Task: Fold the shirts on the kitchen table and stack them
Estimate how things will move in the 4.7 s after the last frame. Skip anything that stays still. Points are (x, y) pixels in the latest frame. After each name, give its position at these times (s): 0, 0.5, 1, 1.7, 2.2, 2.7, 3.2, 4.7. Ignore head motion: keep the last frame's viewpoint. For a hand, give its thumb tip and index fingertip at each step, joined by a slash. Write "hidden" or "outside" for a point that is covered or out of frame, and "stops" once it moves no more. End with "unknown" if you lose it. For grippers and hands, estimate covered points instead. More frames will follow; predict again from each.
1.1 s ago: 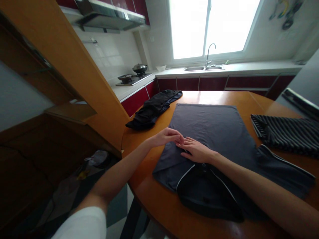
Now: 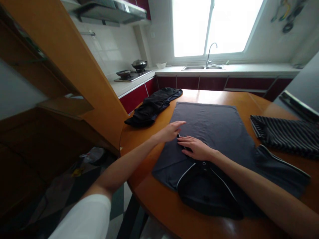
left hand: (180, 130)/(186, 123) (180, 130)/(186, 126) (178, 131)/(178, 123) (177, 131)/(178, 124) (186, 136)/(189, 129) (187, 135)/(189, 128) (186, 134)/(189, 127) (255, 156)/(247, 143)
right hand: (183, 152)/(176, 144) (185, 145)/(183, 147) (185, 151)/(184, 151) (184, 151)/(182, 154) (185, 151)/(183, 153) (184, 150)/(184, 154) (222, 129)/(218, 129) (263, 143)/(257, 144)

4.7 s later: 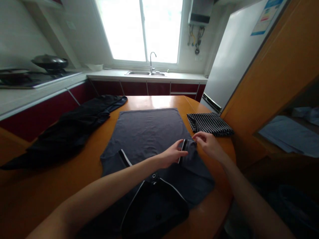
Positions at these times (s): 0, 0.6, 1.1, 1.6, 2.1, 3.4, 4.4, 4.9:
left hand: (191, 153)/(187, 142) (188, 159)/(189, 148) (182, 159)/(186, 151) (207, 187)/(207, 184) (195, 161)/(197, 162) (174, 153)/(176, 146) (119, 142)/(124, 140) (112, 140)/(115, 138)
right hand: (194, 140)/(191, 141) (191, 141)/(189, 139) (193, 138)/(191, 138) (194, 141)/(190, 140) (193, 140)/(190, 140) (193, 142)/(191, 142) (179, 153)/(176, 141) (197, 135)/(196, 123)

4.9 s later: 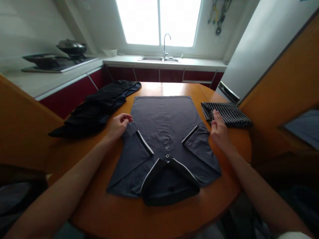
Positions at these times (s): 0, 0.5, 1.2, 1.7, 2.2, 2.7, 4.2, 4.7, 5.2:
left hand: (130, 120)/(132, 118) (137, 121)/(138, 120) (134, 119)/(135, 118) (193, 128)/(193, 126) (197, 126)/(195, 125) (194, 143)/(198, 136) (206, 151)/(211, 140) (200, 164)/(212, 156) (148, 132)/(154, 128)
right hand: (212, 122)/(212, 110) (190, 152)/(187, 138) (191, 122)/(193, 126) (206, 122)/(200, 123) (205, 121)/(200, 121) (205, 120)/(200, 121) (205, 129)/(210, 132) (205, 129)/(210, 131) (200, 126)/(195, 121)

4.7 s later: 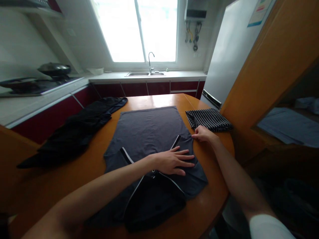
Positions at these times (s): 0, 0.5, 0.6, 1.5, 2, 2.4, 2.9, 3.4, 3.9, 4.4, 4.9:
left hand: (185, 175)/(197, 165) (130, 150)/(138, 144) (122, 151)/(130, 145) (107, 145)/(118, 141) (119, 149)/(123, 145) (122, 149)/(125, 146) (122, 149)/(125, 145) (114, 143)/(119, 140) (113, 145)/(118, 142) (124, 152)/(129, 148) (98, 142)/(105, 138)
right hand: (191, 137)/(196, 139) (184, 135)/(179, 131) (184, 149)/(177, 139) (203, 157)/(195, 149) (205, 170)/(205, 172) (211, 179)/(210, 185) (208, 165)/(200, 157) (189, 152)/(186, 138) (178, 146)/(179, 135) (170, 166)/(167, 148) (178, 149)/(179, 138)

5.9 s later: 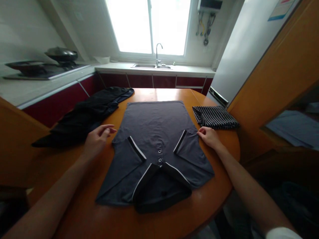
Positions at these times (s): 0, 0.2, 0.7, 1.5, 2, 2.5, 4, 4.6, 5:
left hand: (110, 129)/(114, 127) (112, 129)/(116, 128) (115, 131)/(119, 130) (136, 144)/(140, 135) (137, 146)/(140, 135) (136, 145)/(138, 135) (143, 208)/(155, 188) (142, 178)/(145, 178) (143, 174)/(145, 168)
right hand: (197, 132)/(198, 134) (197, 132)/(199, 134) (200, 130)/(195, 128) (183, 144)/(181, 133) (183, 144)/(181, 134) (183, 144)/(181, 133) (183, 195)/(171, 182) (179, 169)/(178, 171) (180, 164)/(179, 165)

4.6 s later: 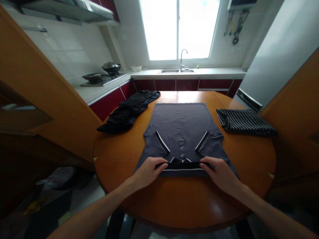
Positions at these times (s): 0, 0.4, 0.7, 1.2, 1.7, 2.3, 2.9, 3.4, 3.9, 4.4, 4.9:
left hand: (168, 164)/(169, 166) (168, 163)/(169, 158) (169, 163)/(171, 156) (182, 186)/(187, 162) (179, 186)/(186, 164) (173, 188)/(181, 168) (175, 190)/(179, 164) (164, 187)/(170, 165) (165, 180)/(171, 162) (176, 185)/(183, 165) (181, 188)/(187, 167)
right hand: (201, 164)/(199, 166) (202, 161)/(200, 162) (202, 160)/(201, 158) (188, 182)/(183, 161) (196, 181)/(191, 160) (196, 181)/(189, 163) (196, 182)/(188, 165) (196, 181)/(188, 164) (198, 179)/(192, 160) (197, 179)/(191, 160) (193, 183)/(186, 164)

